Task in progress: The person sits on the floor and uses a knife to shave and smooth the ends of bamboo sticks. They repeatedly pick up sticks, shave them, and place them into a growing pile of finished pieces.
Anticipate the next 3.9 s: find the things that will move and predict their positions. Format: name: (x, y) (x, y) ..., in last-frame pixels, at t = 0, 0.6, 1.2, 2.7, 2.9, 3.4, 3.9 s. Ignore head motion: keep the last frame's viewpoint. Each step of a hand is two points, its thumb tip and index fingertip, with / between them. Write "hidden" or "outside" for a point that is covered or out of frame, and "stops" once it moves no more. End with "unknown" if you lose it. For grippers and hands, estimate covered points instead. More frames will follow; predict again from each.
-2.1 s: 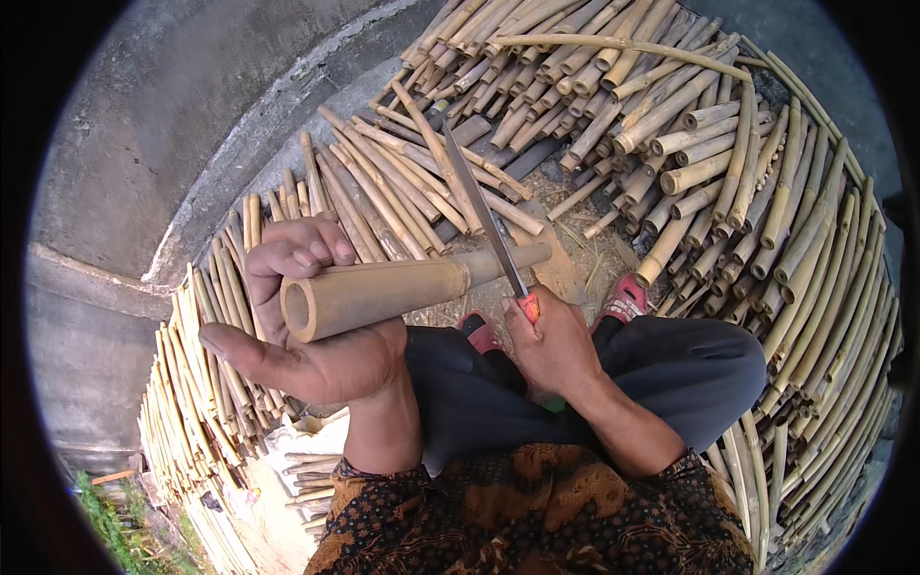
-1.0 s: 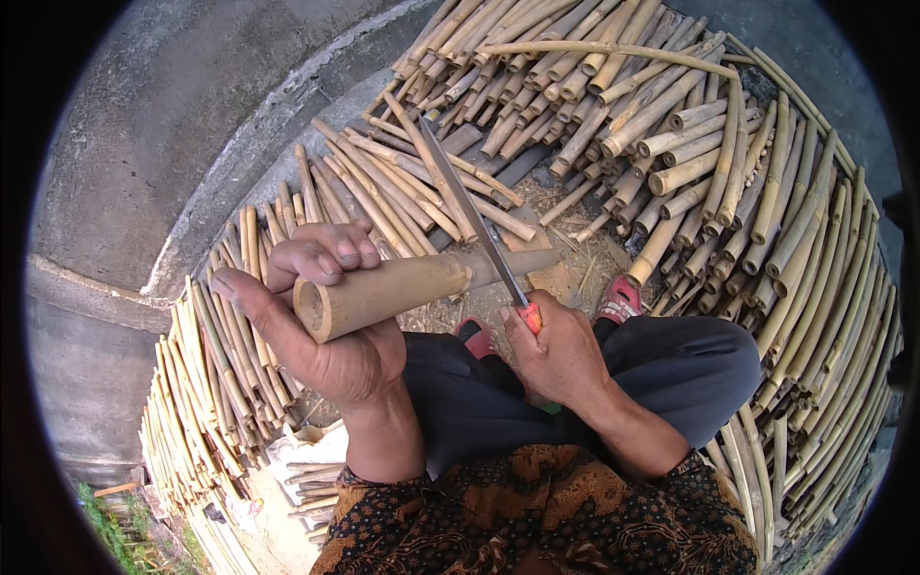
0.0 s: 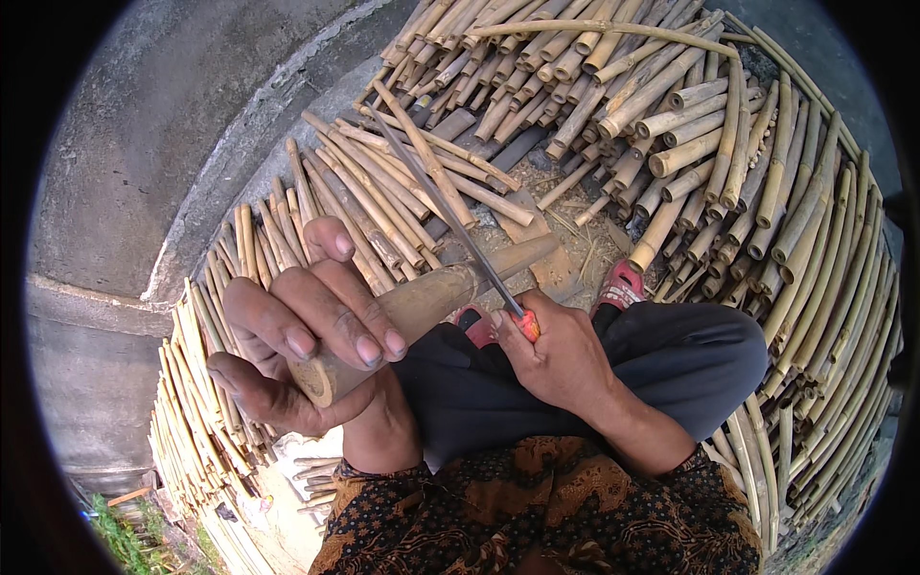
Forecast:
knife with orange-red handle: (463, 237) (444, 205) (450, 232) (579, 262) (578, 256) (575, 257) (550, 255)
smooth tan bamboo stick: (438, 293) (437, 292) (428, 290) (243, 321) (325, 424) (386, 525) hidden
left hand: (202, 351)/(308, 367) (219, 276)/(308, 360) (226, 255)/(303, 333) (259, 278)/(255, 282) (368, 414)/(361, 406) (423, 528)/(411, 517) (399, 492)/(388, 486)
right hand: (501, 323)/(517, 319) (502, 350)/(522, 335) (494, 326)/(519, 321) (577, 302)/(588, 312) (577, 302)/(589, 311) (576, 300)/(587, 304) (550, 299)/(566, 299)

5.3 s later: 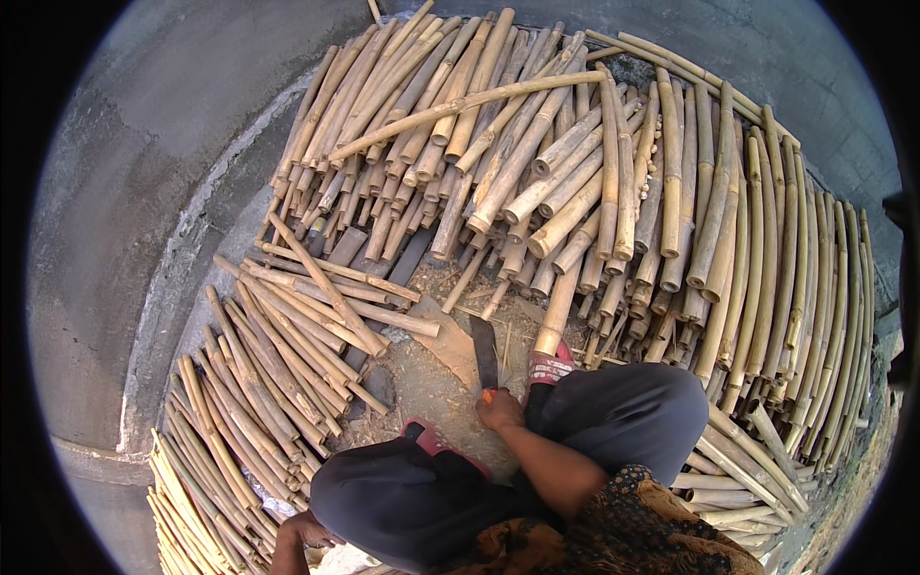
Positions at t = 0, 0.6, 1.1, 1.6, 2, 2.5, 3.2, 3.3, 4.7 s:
knife with orange-red handle: (486, 359) (486, 364) (486, 366) (487, 365) (487, 360) (479, 336) (449, 325) (446, 323) (343, 350)
long thin bamboo stick: (463, 103) (481, 102) (242, 131) (269, 269) stops
cracked yellow bamboo stick with jagged end: (453, 93) (453, 93) (453, 93) (450, 85) (401, 207) (408, 256) (315, 278) (307, 281) (289, 391)
left hand: (348, 536)/(348, 528) (371, 164)/(356, 136) (306, 208)/(279, 214) (443, 138)/(422, 132) (395, 288)/(410, 293) (418, 321)/(409, 289) (335, 275)/(309, 244) (311, 271)/(290, 241) (183, 360)/(197, 357)
right hand: (478, 402)/(499, 396) (473, 408)/(495, 403) (469, 409)/(492, 406) (472, 407)/(492, 407) (474, 399)/(495, 399) (475, 375)/(487, 382) (457, 377)/(476, 370) (457, 377)/(478, 367) (388, 408)/(405, 392)

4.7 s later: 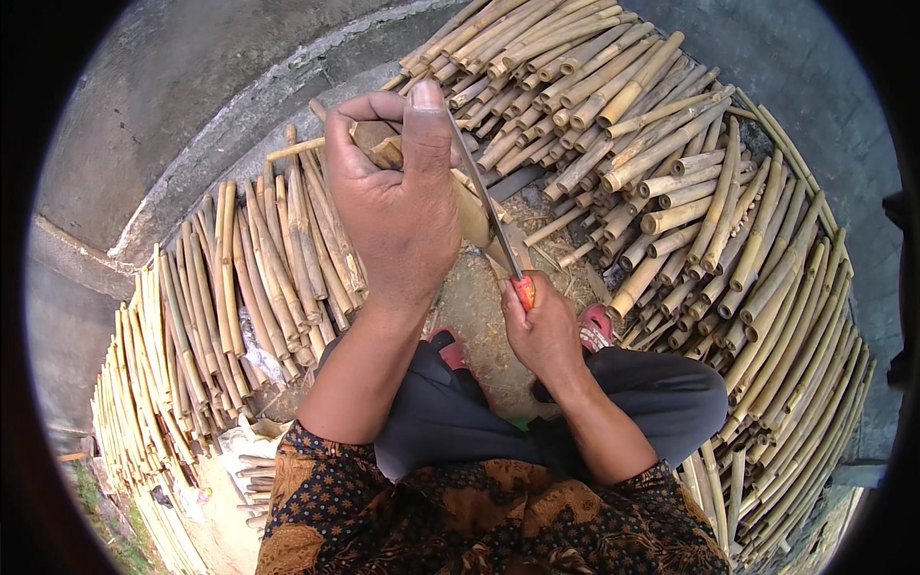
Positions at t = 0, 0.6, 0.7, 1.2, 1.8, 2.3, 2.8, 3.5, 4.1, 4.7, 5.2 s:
knife with orange-red handle: (489, 213) (505, 207) (502, 209) (515, 227) (525, 269) (527, 164) (512, 178) (510, 193) (520, 226) (515, 223) (522, 234)
cracked yellow bamboo stick with jagged end: (467, 208) (478, 219) (484, 232) (490, 239) (500, 259) (503, 251) (474, 236) (486, 234) (499, 265) (494, 259) (497, 278)
left hand: (428, 99)/(414, 115) (456, 76)/(428, 99) (461, 78)/(432, 95) (470, 103)/(445, 120) (479, 141)/(458, 137) (443, 120)/(450, 122) (382, 142)/(418, 144) (379, 121)/(444, 135) (418, 139)/(469, 138) (404, 158)/(462, 145) (395, 170)/(455, 152)
right hand: (507, 283)/(524, 277) (512, 289)/(514, 309) (514, 299)/(517, 311) (518, 297)/(525, 302) (532, 314)/(545, 318) (523, 279)/(537, 273) (522, 280)/(523, 297) (527, 278)/(526, 295) (520, 286)/(529, 302) (519, 296)/(522, 313) (523, 301)/(536, 305)

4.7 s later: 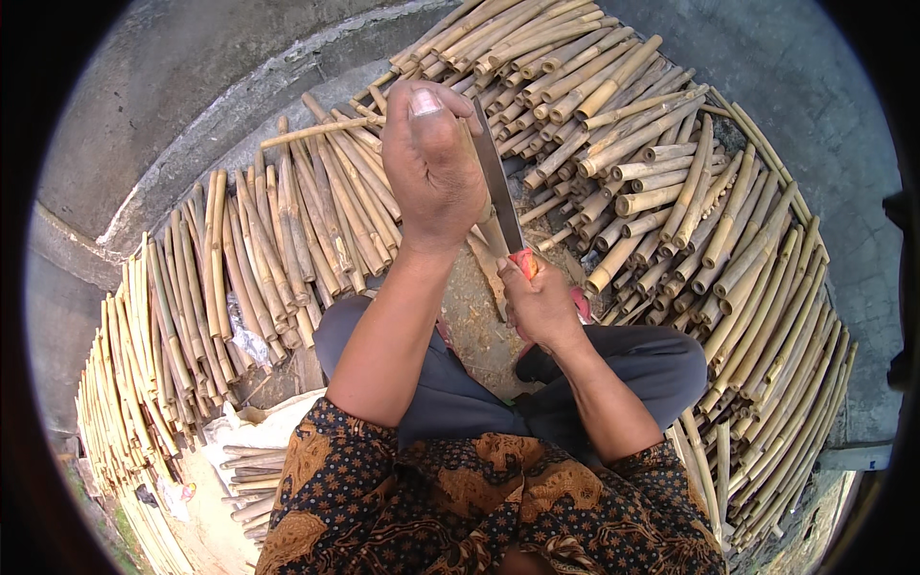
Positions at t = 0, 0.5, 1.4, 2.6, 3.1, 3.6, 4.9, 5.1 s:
knife with orange-red handle: (499, 194) (505, 208) (616, 106) (807, 171) (813, 163) (790, 132) (507, 219) (490, 153)
cracked yellow bamboo stick with jagged end: (483, 213) (479, 230) (470, 177) (479, 200) (462, 209) (448, 215) (440, 190) (448, 187)
left hand: (425, 101)/(462, 108) (417, 110)/(455, 115) (418, 77)/(430, 99) (433, 96)/(448, 115) (407, 106)/(428, 120) (382, 117)/(416, 122) (318, 112)/(352, 127) (303, 131)/(360, 133)
right hand: (503, 260)/(506, 278) (506, 269)/(518, 274) (557, 242)/(555, 234) (658, 238)/(626, 227) (652, 232)/(628, 230) (607, 237)/(594, 230) (493, 268)/(503, 274) (493, 264)/(500, 267)

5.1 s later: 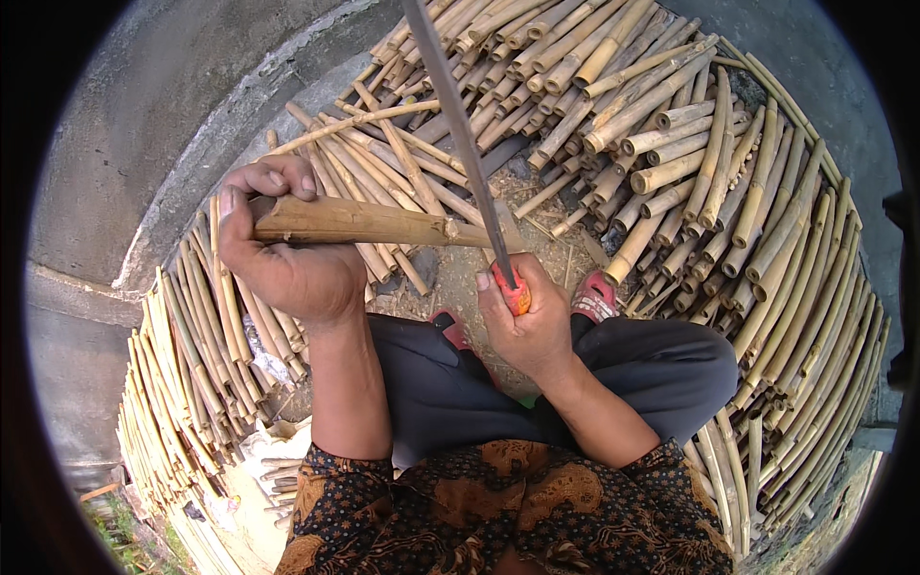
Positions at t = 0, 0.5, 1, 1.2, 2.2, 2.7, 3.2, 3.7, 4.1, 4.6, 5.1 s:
knife with orange-red handle: (467, 151) (472, 214) (478, 232) (437, 193) (452, 201) (451, 226) (468, 223) (525, 276) (534, 266) hidden hidden
cracked yellow bamboo stick with jagged end: (395, 226) (408, 233) (401, 242) (403, 246) (405, 249) (407, 253) (415, 255) (382, 194) (357, 229) (274, 371) (359, 528)
left hand: (216, 208)/(277, 190) (211, 221)/(294, 201) (181, 259)/(264, 216) (179, 288)/(270, 233) (171, 264)/(261, 249) (171, 279)/(263, 263) (172, 255)/(270, 263) (164, 175)/(238, 107) (374, 223)/(386, 194) (238, 355)/(254, 360) (320, 527)/(333, 537)
right hand: (485, 282)/(496, 281) (486, 289)/(499, 289) (479, 290)/(491, 296) (476, 302)/(486, 304) (479, 300)/(486, 304) (476, 298)/(488, 301) (482, 302)/(495, 304) (522, 311)/(534, 312) (534, 309)/(545, 317) (536, 301)/(540, 313) (539, 302)/(544, 314)

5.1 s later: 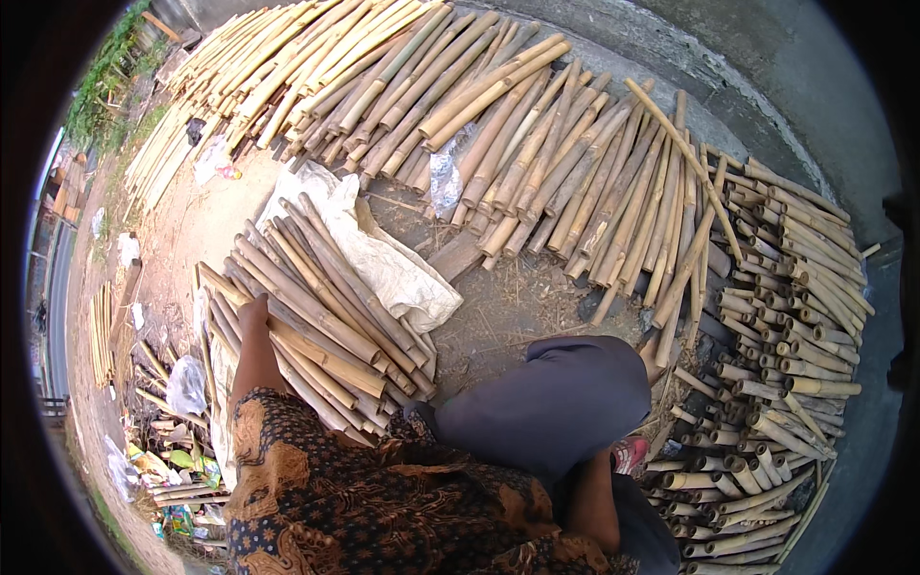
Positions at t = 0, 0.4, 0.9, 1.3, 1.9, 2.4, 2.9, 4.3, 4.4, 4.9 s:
knife with orange-red handle: hidden hidden hidden hidden hidden hidden (632, 391) (625, 371) stops
cracked yellow bamboo stick with jagged end: (287, 333) (317, 322) (317, 322) (317, 322) (317, 322) (317, 322) (317, 322) hidden hidden hidden
gray-brown bamboo stick: hidden (310, 298) (315, 301) (341, 291) (374, 277) (358, 287) (355, 286) hidden hidden hidden
thick pale bamboo stick: hidden hidden hidden hidden hidden hidden hidden (799, 458) (778, 496) (763, 518)
weathered gray bamboo stick: hidden hidden hidden hidden hidden hidden hidden (814, 465) (814, 465) (802, 435)
left hand: (266, 292)/(259, 307) (320, 288)/(278, 298) (341, 321)/(318, 296) (374, 304)/(354, 275) (395, 295)/(360, 282) (386, 294)/(348, 284) (383, 298)/(372, 283) (797, 422)/(776, 432) (790, 445)/(778, 443) (773, 397)/(769, 387)
right hand: (607, 417)/(597, 423) (607, 409)/(598, 416) (609, 393)/(600, 400) (607, 395)/(598, 401) (606, 397)/(598, 402) (606, 401)/(598, 406) (595, 405)/(591, 414) (584, 376)/(584, 384) stops

